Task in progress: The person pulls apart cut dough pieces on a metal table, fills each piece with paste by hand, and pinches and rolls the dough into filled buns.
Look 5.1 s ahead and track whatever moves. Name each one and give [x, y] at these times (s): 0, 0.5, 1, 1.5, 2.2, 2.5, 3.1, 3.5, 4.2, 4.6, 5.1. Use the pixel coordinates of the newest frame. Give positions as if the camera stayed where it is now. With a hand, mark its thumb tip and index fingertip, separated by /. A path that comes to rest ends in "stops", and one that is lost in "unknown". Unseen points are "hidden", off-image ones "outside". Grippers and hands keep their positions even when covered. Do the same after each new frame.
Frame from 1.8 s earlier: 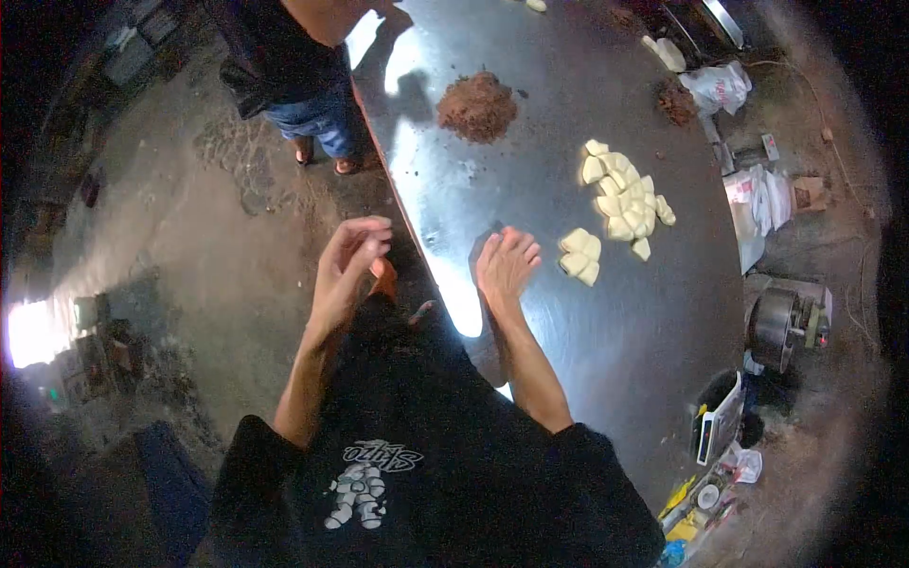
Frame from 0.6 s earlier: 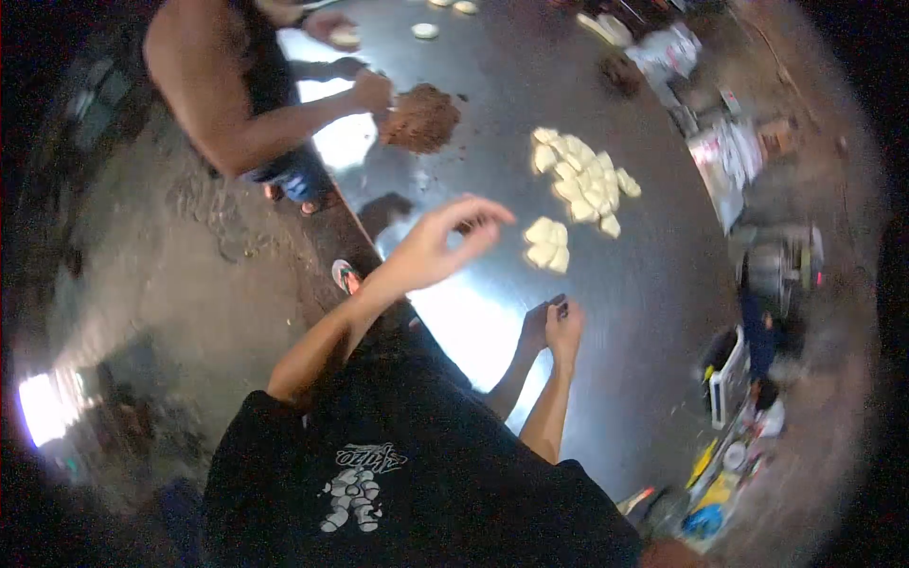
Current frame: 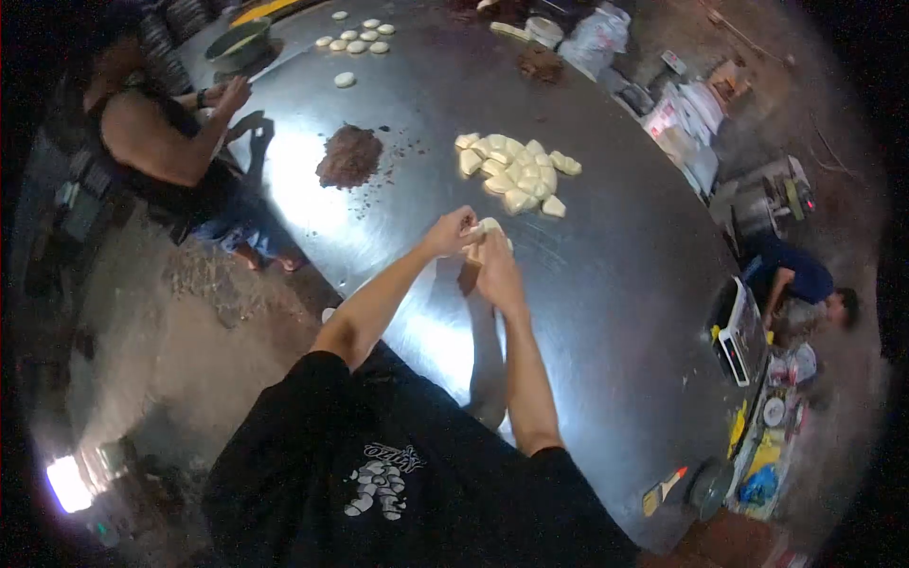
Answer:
pale dough piece: [484, 229] [354, 270] [287, 240] [349, 199] [377, 301] [388, 297] [377, 297] [414, 307] [420, 305] hidden hidden
pinch of brown paste: hidden hidden [363, 156] [349, 176] [372, 300] hidden hidden hidden hidden hidden hidden
left hand: [478, 236]/[474, 223] [348, 271]/[348, 255] [276, 234]/[287, 233] [331, 186]/[345, 192] [367, 304]/[372, 286] [363, 297]/[386, 291] [383, 293]/[386, 288] [329, 269]/[334, 260] [289, 239]/[299, 235] [327, 248]/[334, 241] [494, 244]/[479, 232]
right hand: [483, 263]/[489, 235] [358, 266]/[360, 257] [361, 159]/[363, 144] [356, 177]/[355, 168] [381, 299]/[377, 286] [398, 300]/[396, 287] [385, 300]/[387, 293] [410, 274]/[422, 271] [420, 290]/[421, 281] [390, 160]/[386, 148] [487, 332]/[484, 325]

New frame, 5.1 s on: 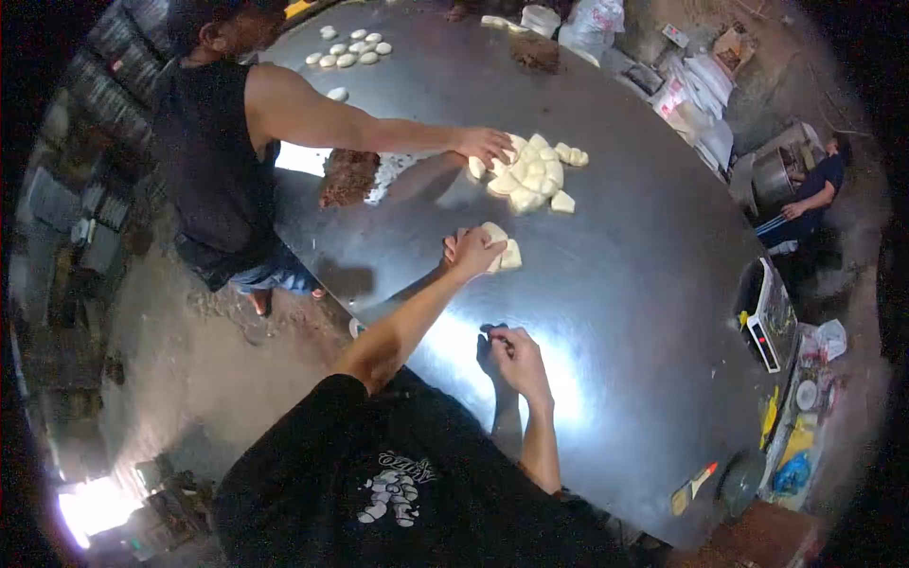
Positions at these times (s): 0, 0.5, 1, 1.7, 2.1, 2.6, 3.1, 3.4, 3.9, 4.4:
pale dough piece: [491, 234] [397, 222] [343, 290] [287, 239] [352, 236] [398, 293] [409, 304] [432, 305] [468, 319] [490, 325]
pinch of brown paste: hidden hidden hidden [361, 175] [373, 218] [397, 294] hidden hidden hidden hidden
left hand: [503, 248]/[486, 237] [388, 219]/[390, 214] [344, 290]/[351, 284] [275, 234]/[293, 234] [353, 237]/[366, 236] [395, 298]/[391, 280] [391, 293]/[413, 287] [440, 306]/[441, 295] [473, 337]/[479, 305] [393, 240]/[389, 226]
right hand: [497, 342]/[495, 334] [492, 289]/[492, 260] [363, 253]/[367, 238] [360, 176]/[365, 162] [362, 238]/[355, 225] [397, 298]/[392, 279] [422, 306]/[418, 292] [453, 308]/[451, 294] [478, 327]/[481, 318] [519, 291]/[530, 293]

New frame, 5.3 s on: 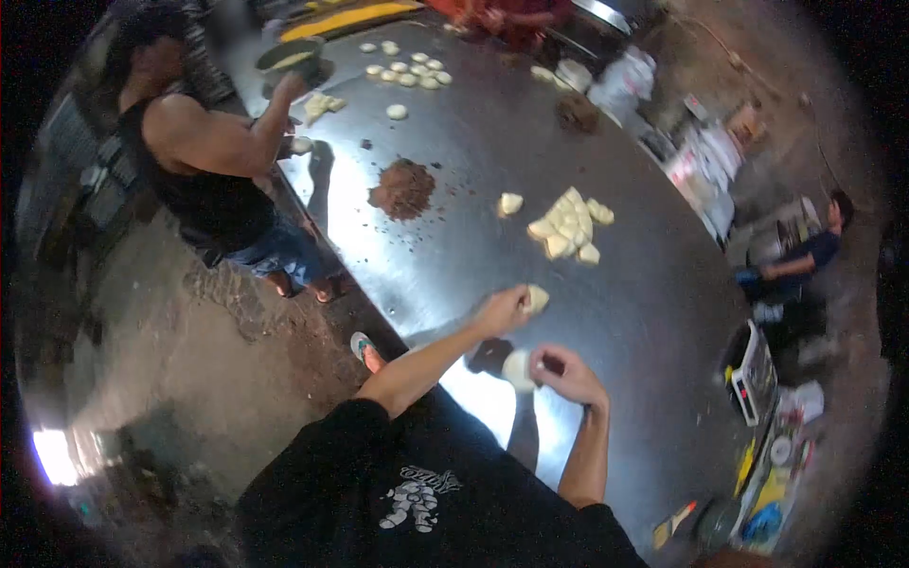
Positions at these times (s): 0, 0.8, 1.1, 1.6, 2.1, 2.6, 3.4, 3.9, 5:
pale dough piece: [533, 300] [385, 297] [409, 293] [343, 265] [369, 238] [413, 283] [416, 320] [469, 300] [497, 336]
pale dough piece: hidden [514, 300] [532, 259] stops
pinch of brown paste: hidden hidden hidden [412, 196] [430, 203] [413, 280] hidden hidden hidden
left hand: [532, 316]/[527, 300] [381, 297]/[384, 281] [410, 295]/[407, 274] [343, 261]/[348, 259] [356, 227]/[367, 233] [403, 280]/[416, 274] [405, 316]/[425, 306] [483, 293]/[483, 289] [365, 303]/[370, 299]
right hand: [533, 375]/[529, 366] [520, 304]/[519, 295] [422, 294]/[424, 284] [408, 201]/[417, 188] [434, 200]/[434, 196] [420, 301]/[423, 269] [426, 320]/[424, 304] [488, 306]/[489, 303] [502, 328]/[501, 322]

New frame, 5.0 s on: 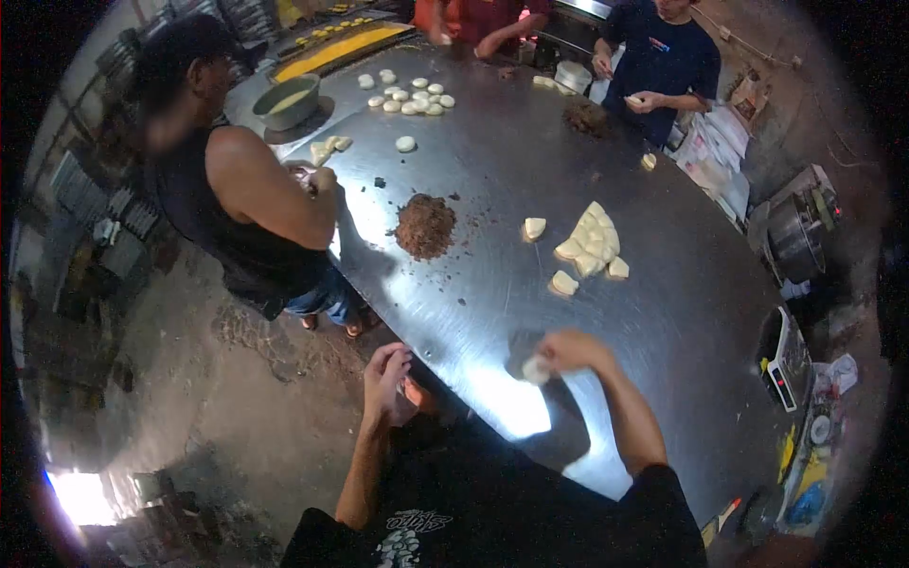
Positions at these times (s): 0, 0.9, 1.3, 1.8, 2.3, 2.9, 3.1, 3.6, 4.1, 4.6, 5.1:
pale dough piece: [564, 284] [473, 346] [398, 331] [357, 308] [442, 316] [461, 366] [456, 364] [491, 323] [560, 348] [531, 346] [524, 354]
pinch of brown paste: hidden hidden hidden [442, 207] [444, 312] [461, 370] hidden hidden hidden hidden hidden
left hand: [402, 354]/[406, 348] [473, 352]/[469, 332] [389, 324]/[393, 328] [338, 302]/[352, 301] [434, 310]/[447, 309] [448, 374]/[453, 359] [446, 364]/[460, 351] [487, 322]/[491, 315] [469, 309]/[481, 287] [431, 297]/[438, 288] [411, 326]/[417, 318]
right hand: [541, 362]/[540, 354] [474, 355]/[470, 342] [432, 235]/[434, 220] [441, 202]/[439, 202] [453, 325]/[453, 297] [473, 370]/[465, 356] [468, 372]/[462, 358] [496, 327]/[497, 319] [571, 347]/[572, 344] [562, 301]/[567, 300] [535, 356]/[535, 345]

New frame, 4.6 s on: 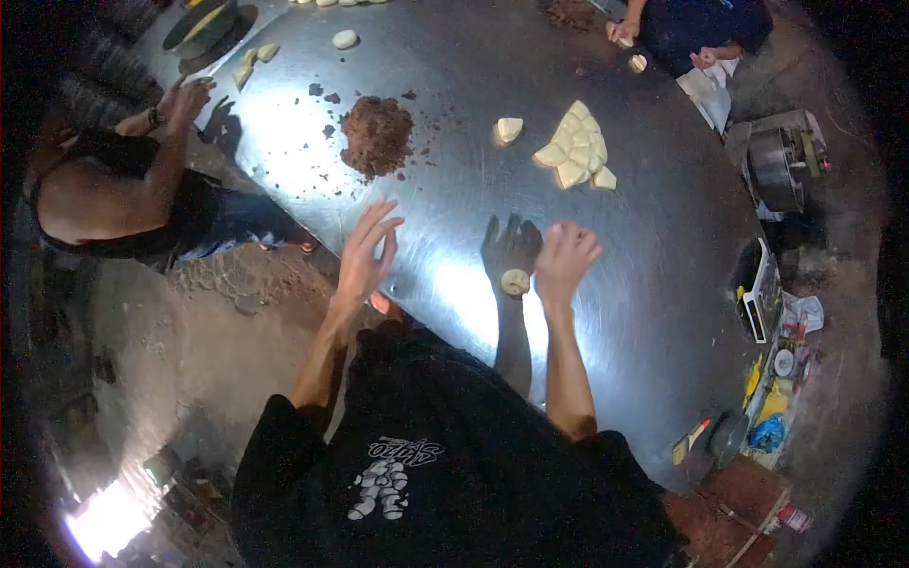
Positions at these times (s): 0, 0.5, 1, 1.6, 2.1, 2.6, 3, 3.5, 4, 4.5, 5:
pale dough piece: [604, 179] [604, 179] [604, 179] [574, 208] [420, 250] [315, 273] [318, 235] [317, 270] [328, 263] [380, 222] [405, 253]
pinch of brown paste: hidden hidden hidden hidden hidden hidden hidden hidden [403, 118] [424, 176] [403, 251]
left hand: [392, 233]/[400, 222] [372, 275]/[379, 266] [359, 356]/[362, 344] [449, 293]/[448, 278] [421, 263]/[416, 244] [309, 273]/[319, 266] [304, 236]/[318, 228] [301, 274]/[315, 269] [317, 265]/[328, 263] [357, 219]/[376, 214] [392, 258]/[405, 245]
right hand: [551, 231]/[555, 227] [516, 286]/[516, 272] [448, 189]/[438, 161] [574, 214]/[573, 208] [430, 249]/[425, 235] [387, 136]/[384, 120] [415, 125]/[411, 120] [407, 98]/[404, 89] [403, 123]/[399, 109] [436, 182]/[430, 171] [429, 210]/[425, 189]

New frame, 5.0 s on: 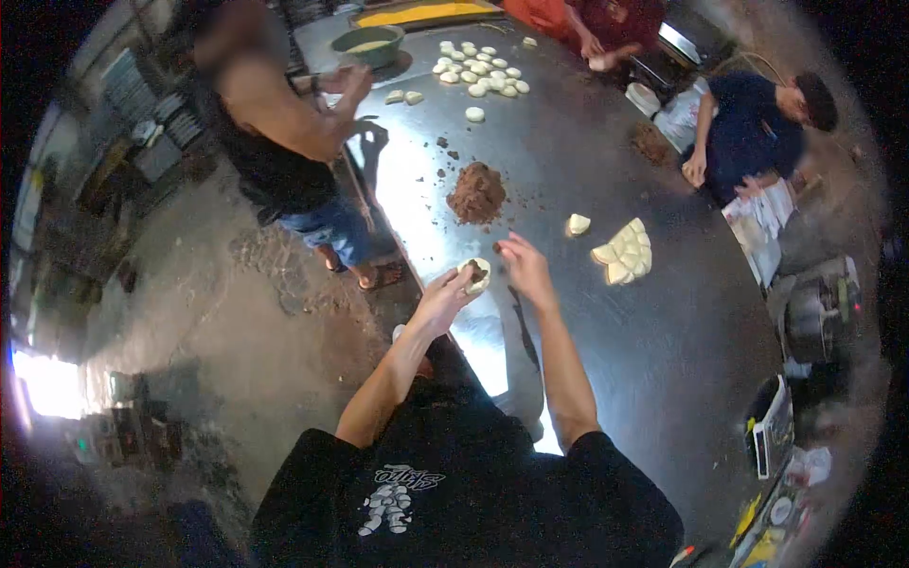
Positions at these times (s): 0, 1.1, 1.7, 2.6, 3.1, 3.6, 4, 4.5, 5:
pale dough piece: [476, 274] [519, 284] [542, 349] [528, 352] hidden hidden hidden hidden hidden
pale dough piece: hidden hidden hidden hidden [614, 227] [604, 254] [508, 286] [397, 281] [410, 253]
left hand: [467, 269]/[477, 270] [508, 270]/[519, 273] [483, 300]/[492, 281] [324, 229]/[390, 200] [347, 238]/[374, 231] [450, 215]/[479, 219] [505, 296]/[507, 293] [397, 282]/[407, 291] [407, 241]/[422, 248]
right hand: [503, 253]/[506, 236] [527, 288]/[527, 278] [554, 334]/[560, 331] [536, 361]/[529, 348] [505, 219]/[503, 201] [621, 254]/[617, 263] [512, 298]/[513, 285] [485, 232]/[477, 206] [480, 228]/[476, 220]

